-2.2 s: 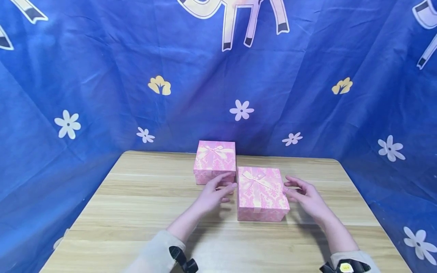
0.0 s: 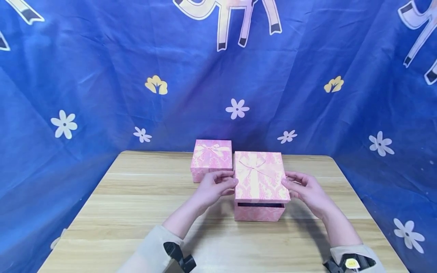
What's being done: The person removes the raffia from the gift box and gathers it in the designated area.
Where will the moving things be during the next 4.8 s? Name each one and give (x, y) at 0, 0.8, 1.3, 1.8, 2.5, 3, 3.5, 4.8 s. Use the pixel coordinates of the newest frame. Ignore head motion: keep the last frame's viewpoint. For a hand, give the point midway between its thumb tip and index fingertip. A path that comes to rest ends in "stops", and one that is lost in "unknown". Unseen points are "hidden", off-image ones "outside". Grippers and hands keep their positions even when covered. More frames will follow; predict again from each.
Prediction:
pink gift box lid: (261, 176) (263, 153) (257, 159) (254, 159) (253, 158) (252, 159) (246, 160) (211, 166)
left hand: (225, 179) (221, 159) (219, 156) (220, 161) (218, 163) (219, 166) (213, 168) (176, 176)
right hand: (271, 179) (274, 160) (275, 155) (267, 158) (268, 164) (266, 166) (261, 169) (225, 176)

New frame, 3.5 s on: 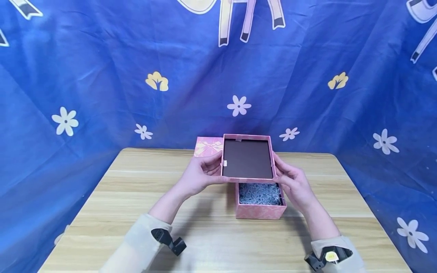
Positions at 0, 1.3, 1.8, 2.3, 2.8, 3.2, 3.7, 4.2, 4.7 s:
pink gift box lid: (248, 159) (208, 164) (197, 172) (191, 181) (186, 188) (186, 193) (188, 199) (190, 203) (191, 203)
left hand: (215, 166) (177, 174) (166, 181) (160, 190) (154, 197) (154, 203) (156, 209) (158, 212) (160, 211)
right hand: (263, 167) (226, 174) (215, 181) (208, 190) (201, 196) (200, 203) (200, 208) stops

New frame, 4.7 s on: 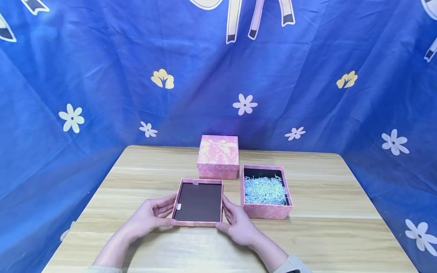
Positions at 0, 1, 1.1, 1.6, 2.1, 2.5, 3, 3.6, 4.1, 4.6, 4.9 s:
left hand: (165, 209) (186, 189) (192, 188) (220, 183) (237, 187) (240, 191) stops
right hand: (207, 210) (213, 196) (218, 192) (244, 173) (249, 173) (245, 179) (241, 185) (238, 191) (242, 195) (246, 188) (249, 181)

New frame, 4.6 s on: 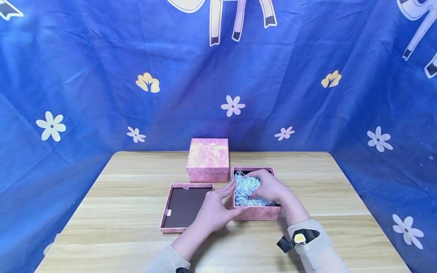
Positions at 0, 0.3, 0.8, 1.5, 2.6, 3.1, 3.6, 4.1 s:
bunch of light blue raffia: (251, 190) (254, 189) (260, 186) (291, 181) (312, 198) (309, 210) (309, 213) (313, 211)
right hand: (236, 190) (239, 184) (248, 174) (276, 166) (298, 185) (291, 198) (289, 199) (288, 192)

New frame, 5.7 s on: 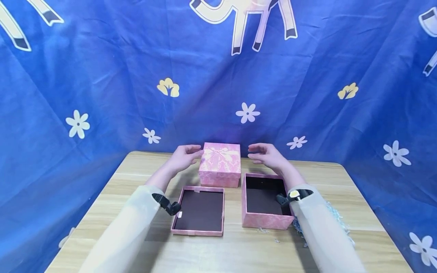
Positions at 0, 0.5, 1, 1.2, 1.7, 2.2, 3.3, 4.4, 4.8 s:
pink gift box lid: (221, 159) (221, 160) (221, 159) (221, 159) (219, 158) (220, 153) (227, 138) (233, 142) (234, 143)
left hand: (190, 150) (192, 155) (193, 156) (193, 155) (192, 154) (191, 148) (194, 137) (199, 139) (199, 144)
right hand: (237, 153) (228, 154) (228, 158) (227, 158) (227, 157) (229, 152) (236, 143) (243, 136) (247, 141)

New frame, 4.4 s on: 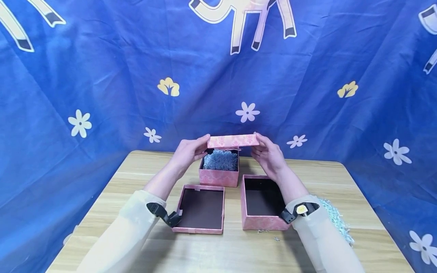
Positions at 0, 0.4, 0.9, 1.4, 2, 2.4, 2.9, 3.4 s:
pink gift box lid: (233, 141) (234, 142) (231, 147) (231, 151) (225, 150) (211, 149) (197, 148) (181, 148)
left hand: (199, 138) (199, 143) (199, 149) (199, 155) (193, 154) (179, 153) (164, 153) (148, 154)
right hand: (243, 135) (246, 140) (242, 152) (241, 158) (234, 156) (221, 155) (207, 154) (190, 153)

